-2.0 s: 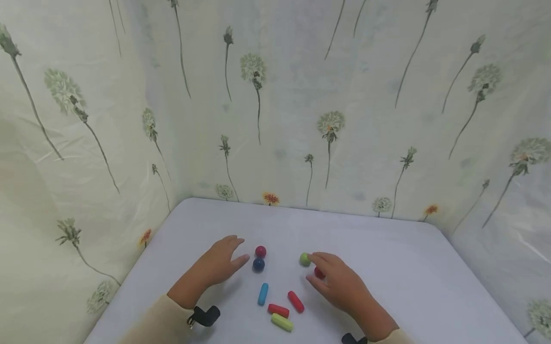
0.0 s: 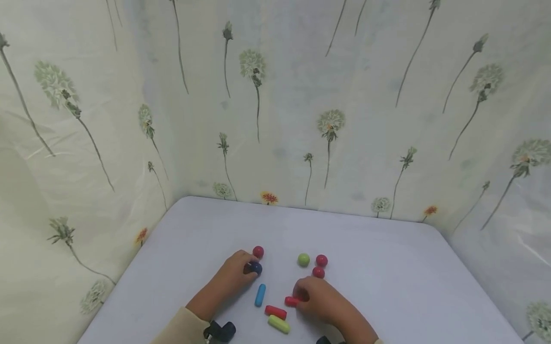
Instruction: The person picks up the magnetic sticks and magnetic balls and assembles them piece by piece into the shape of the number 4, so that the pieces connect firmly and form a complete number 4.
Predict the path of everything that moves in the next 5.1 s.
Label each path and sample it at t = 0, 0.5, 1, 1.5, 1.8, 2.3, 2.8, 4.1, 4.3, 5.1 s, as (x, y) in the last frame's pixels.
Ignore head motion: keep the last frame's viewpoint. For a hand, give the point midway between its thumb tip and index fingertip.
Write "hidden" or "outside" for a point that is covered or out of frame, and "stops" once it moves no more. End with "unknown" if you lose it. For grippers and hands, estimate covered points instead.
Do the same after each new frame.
dark blue magnetic ball: (257, 269) (256, 272) (262, 275) (266, 277) (263, 275) (257, 271) stops
red magnetic stick: (294, 302) (290, 291) (287, 280) (282, 280) (279, 278) (273, 273) stops
red magnetic ball: (319, 272) (319, 272) (319, 272) (319, 272) (319, 272) (319, 272) (319, 272) (314, 274) (313, 274) (299, 279)
left hand: (269, 265) (269, 270) (274, 272) (278, 274) (275, 272) (270, 269) stops
right hand: (302, 299) (297, 289) (296, 278) (292, 277) (292, 275) (311, 265) (332, 256) (322, 269) (321, 270) (307, 273)

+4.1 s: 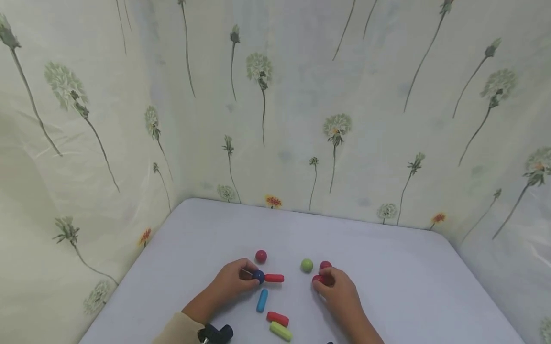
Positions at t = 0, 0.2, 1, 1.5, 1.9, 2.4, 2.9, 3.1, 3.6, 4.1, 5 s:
dark blue magnetic ball: (259, 276) (259, 277) (261, 277) (264, 279) (266, 281) (266, 282) (269, 282) (271, 284) (270, 284) (270, 285) (270, 289)
red magnetic stick: (275, 278) (275, 278) (277, 278) (278, 280) (280, 282) (281, 284) (284, 284) stops
red magnetic ball: (318, 280) (317, 280) (302, 285) (296, 286) (294, 286) (296, 285) (300, 286) stops
light blue magnetic stick: (262, 300) (262, 300) (262, 300) (262, 300) (262, 300) (262, 300) (262, 300) (262, 300) (263, 302) (262, 293) (255, 288)
left hand: (271, 273) (271, 273) (273, 274) (274, 276) (276, 276) (277, 278) (278, 277) (276, 278) (278, 287) (276, 290) (271, 287)
right hand: (326, 274) (325, 275) (310, 279) (303, 281) (302, 282) (304, 280) (306, 279) stops

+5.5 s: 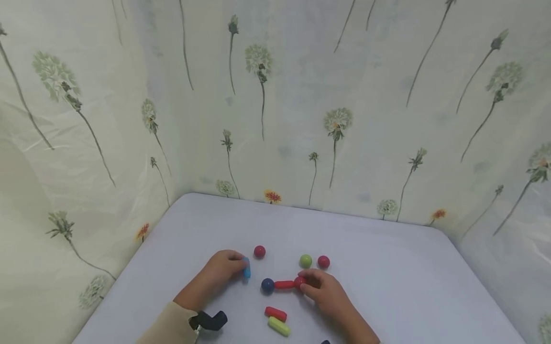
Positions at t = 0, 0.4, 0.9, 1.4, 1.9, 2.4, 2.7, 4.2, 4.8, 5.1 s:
light blue magnetic stick: (246, 269) (256, 266) (264, 269) stops
left hand: (260, 260) (267, 255) (276, 261) (277, 264) stops
right hand: (307, 277) (306, 279) (304, 281) (303, 282) (304, 275) (279, 244) (271, 246) (277, 253) (279, 253) (285, 251)

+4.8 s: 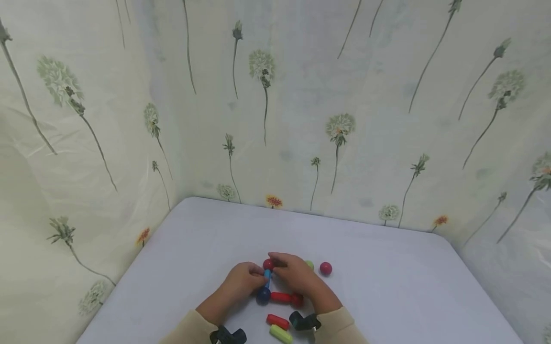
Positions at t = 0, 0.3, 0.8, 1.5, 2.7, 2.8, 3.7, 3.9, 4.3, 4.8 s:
red magnetic stick: (278, 322) (278, 322) (278, 322) (275, 321) (273, 315) (276, 307) (295, 277) stops
left hand: (277, 274) (278, 272) (277, 282) stops
right hand: (281, 259) (288, 257) (293, 285) (284, 322) (287, 313) (290, 306) (305, 277) (304, 278) (301, 281) (300, 283)

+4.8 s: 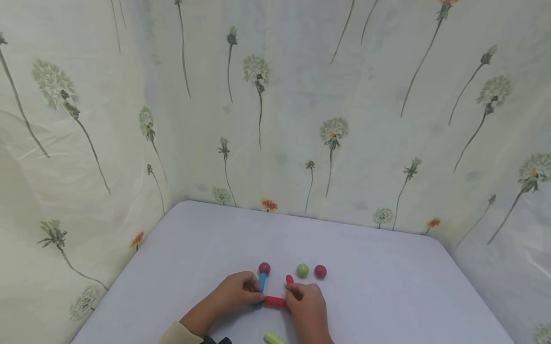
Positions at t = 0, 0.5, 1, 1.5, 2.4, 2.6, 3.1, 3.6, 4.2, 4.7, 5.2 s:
red magnetic ball: (320, 271) (320, 271) (320, 271) (320, 271) (320, 271) (320, 271) (320, 271) (319, 272) (305, 265) (296, 271) (294, 274)
left hand: (273, 289) (273, 290) (273, 290) (273, 289) (301, 302) (307, 304) (306, 304) (305, 305) (304, 308) (305, 308) (292, 288)
right hand: (295, 285) (298, 285) (296, 288) (295, 290) (333, 265) (337, 260) (334, 263) (328, 268) (315, 262) (306, 265) (305, 270)

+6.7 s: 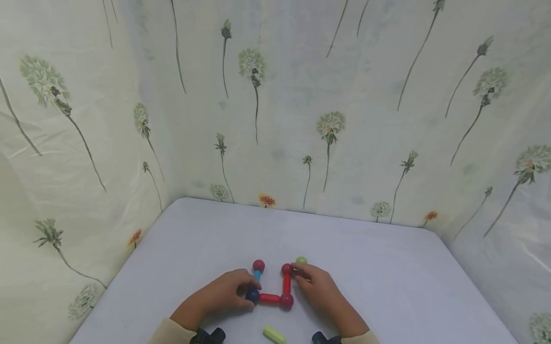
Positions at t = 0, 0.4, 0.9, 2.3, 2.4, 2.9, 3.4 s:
yellow-green magnetic stick: (275, 334) (275, 334) (275, 334) (275, 334) (277, 334) (288, 312) (287, 308)
right hand: (303, 268) (303, 265) (287, 297) (283, 332) (285, 331) (293, 307) (292, 302)

